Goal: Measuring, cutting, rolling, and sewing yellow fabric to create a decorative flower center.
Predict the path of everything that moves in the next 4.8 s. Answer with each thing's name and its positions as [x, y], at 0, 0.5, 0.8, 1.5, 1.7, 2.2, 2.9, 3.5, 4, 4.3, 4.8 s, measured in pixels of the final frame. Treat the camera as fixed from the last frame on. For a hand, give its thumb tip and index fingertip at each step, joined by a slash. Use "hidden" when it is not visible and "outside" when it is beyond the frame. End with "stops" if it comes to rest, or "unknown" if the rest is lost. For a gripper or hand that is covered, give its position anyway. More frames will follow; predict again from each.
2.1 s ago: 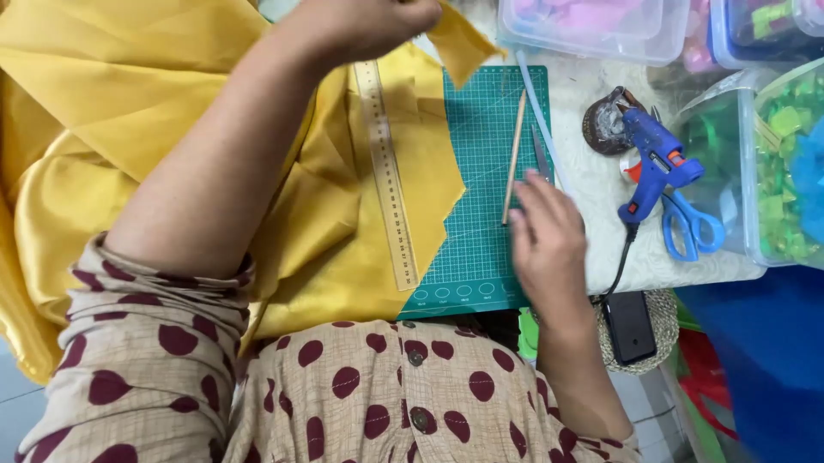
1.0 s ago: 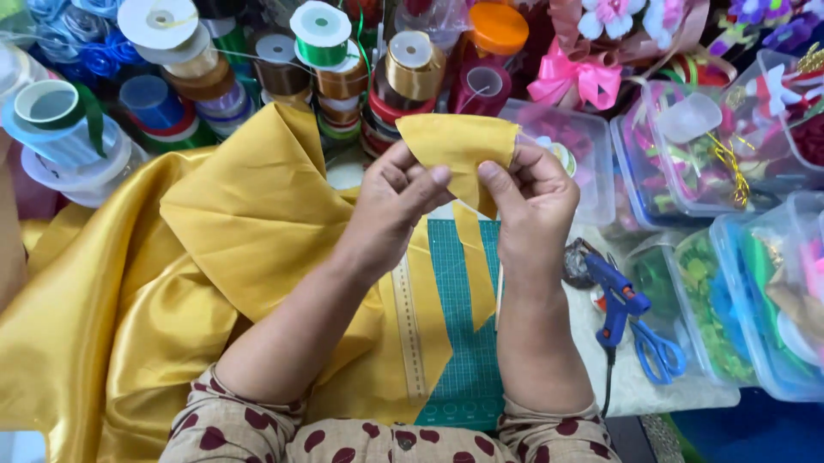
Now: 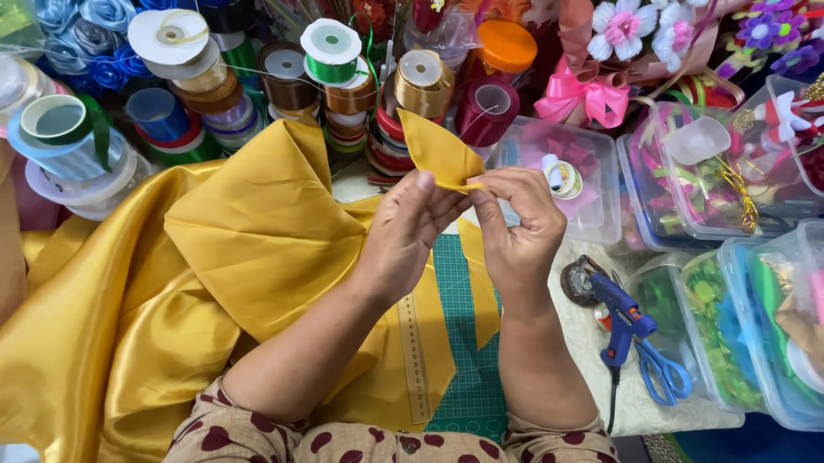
small yellow satin fabric piece: [440, 154] [446, 163] [462, 192] [502, 178] [471, 195] [455, 231] [464, 219] [477, 220] [482, 225] [488, 223] [475, 214]
left hand: [428, 176]/[461, 159] [467, 193]/[472, 165] [448, 213]/[453, 151] [454, 202]/[438, 139] [440, 194]/[411, 124] [457, 222]/[447, 134] [450, 206]/[454, 162] [465, 202]/[474, 201] [460, 205]/[474, 213] [467, 203]/[478, 202] [461, 200]/[465, 181]
right hand: [475, 182]/[470, 185] [475, 189]/[495, 164] [457, 211]/[480, 155] [497, 183]/[542, 143] [483, 199]/[531, 142] [458, 224]/[459, 192] [464, 206]/[458, 196] [470, 197]/[468, 200] [469, 197]/[467, 197] [477, 197]/[473, 195] [470, 202]/[467, 198]

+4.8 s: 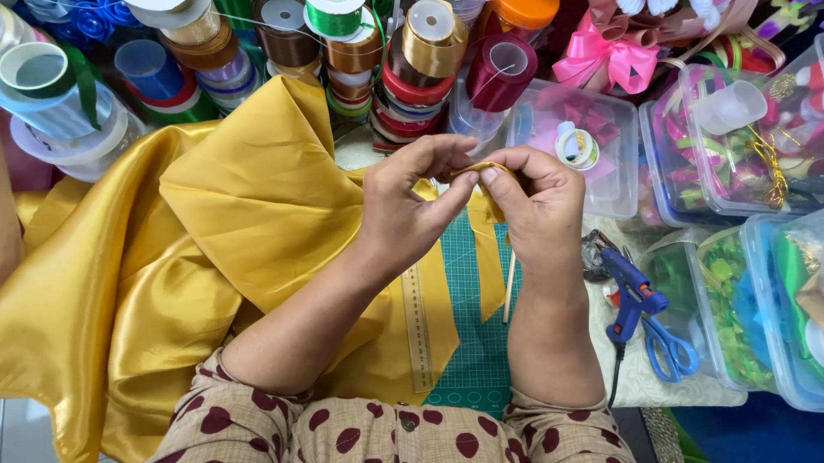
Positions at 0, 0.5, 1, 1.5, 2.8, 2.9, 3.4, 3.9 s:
left hand: [473, 167]/[477, 146] [464, 163]/[474, 167] [470, 167]/[474, 171] [470, 168]/[480, 168] [486, 171]/[488, 165] [485, 172]/[487, 167] [480, 168]/[477, 164] [473, 167]/[474, 174]

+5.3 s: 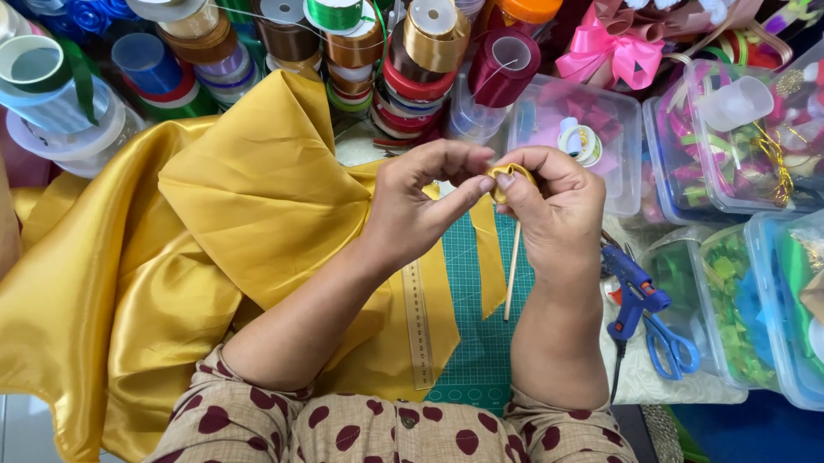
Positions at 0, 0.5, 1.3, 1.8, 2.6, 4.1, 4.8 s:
small yellow satin fabric piece: [509, 177] [489, 170] [492, 178] [510, 180] [489, 180] [496, 192] [489, 172]
left hand: [490, 175]/[493, 161] [468, 163]/[467, 161] [478, 173]/[483, 173] [487, 181]/[485, 173] [475, 178]/[474, 187] [488, 181]/[491, 174] [488, 188]/[487, 188]
right hand: [501, 171]/[499, 166] [485, 168]/[490, 161] [482, 173]/[484, 172] [498, 172]/[503, 169] [486, 180]/[496, 182] [510, 185]/[508, 172] [500, 170]/[505, 175]

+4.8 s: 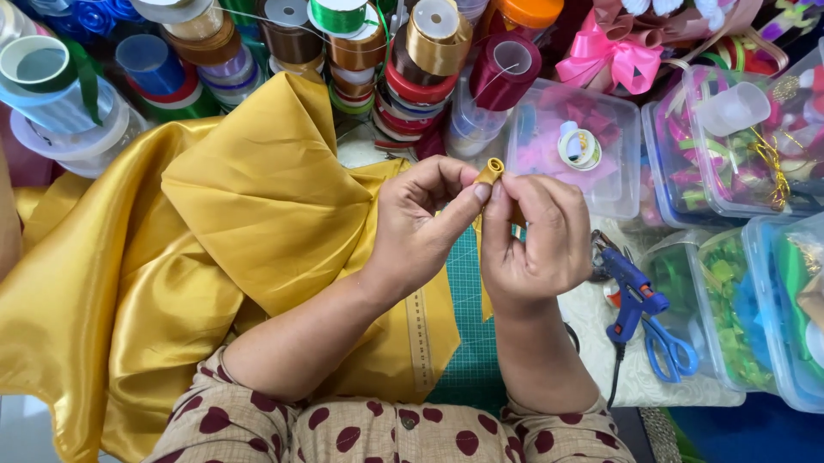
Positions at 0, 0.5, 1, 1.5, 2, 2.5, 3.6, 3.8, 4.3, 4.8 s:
small yellow satin fabric piece: [491, 174] [487, 178] [490, 176] [491, 175] [489, 189] [488, 173] [496, 211] [494, 212] [500, 197] [500, 204]
left hand: [490, 189]/[488, 189] [502, 185]/[500, 185] [489, 186]/[488, 185] [484, 184]/[480, 185] [484, 191]/[486, 188] [488, 182]/[485, 181] [489, 212]/[487, 209] [485, 215]/[484, 210] [495, 234]/[488, 200] [487, 200]/[488, 190]
right hand: [501, 171]/[507, 176] [524, 183]/[497, 170] [495, 185]/[502, 178] [502, 180]/[517, 173] [506, 187]/[503, 185] [503, 185]/[521, 169] [494, 212]/[523, 169] [492, 208]/[518, 171] [497, 194]/[539, 162] [524, 206]/[508, 181]

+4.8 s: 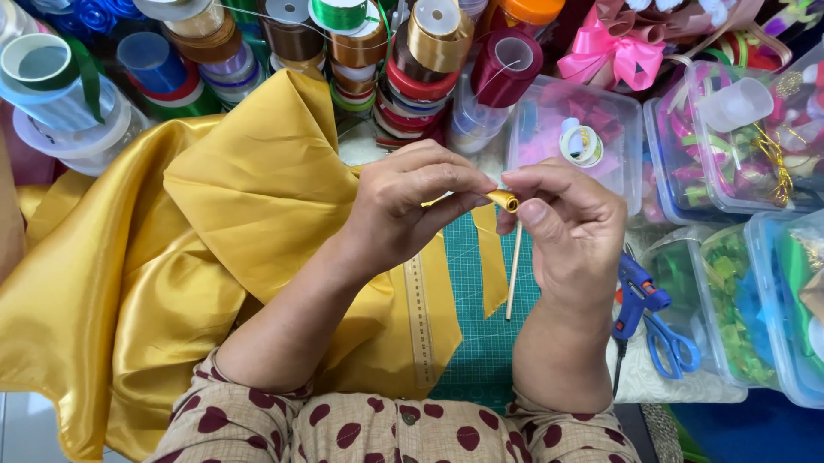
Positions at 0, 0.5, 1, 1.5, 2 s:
small yellow satin fabric piece: [502, 199] [496, 199] [497, 197] [493, 196] [488, 175]
right hand: [527, 202]/[510, 176] [507, 199]/[498, 188] [535, 181]/[514, 172] [505, 197]/[508, 179] [492, 185]/[498, 178]

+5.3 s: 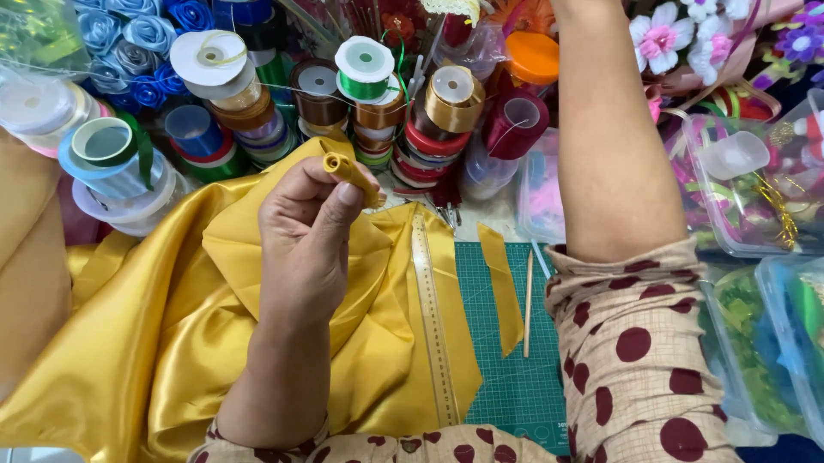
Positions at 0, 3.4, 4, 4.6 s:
small yellow satin fabric piece: [348, 174] [321, 124] [515, 224] [503, 199]
needle with white thread: hidden [409, 327] [485, 316] [486, 312]
left hand: [354, 183]/[358, 183] [328, 131]/[333, 121] [514, 232]/[517, 225] [497, 206]/[494, 199]

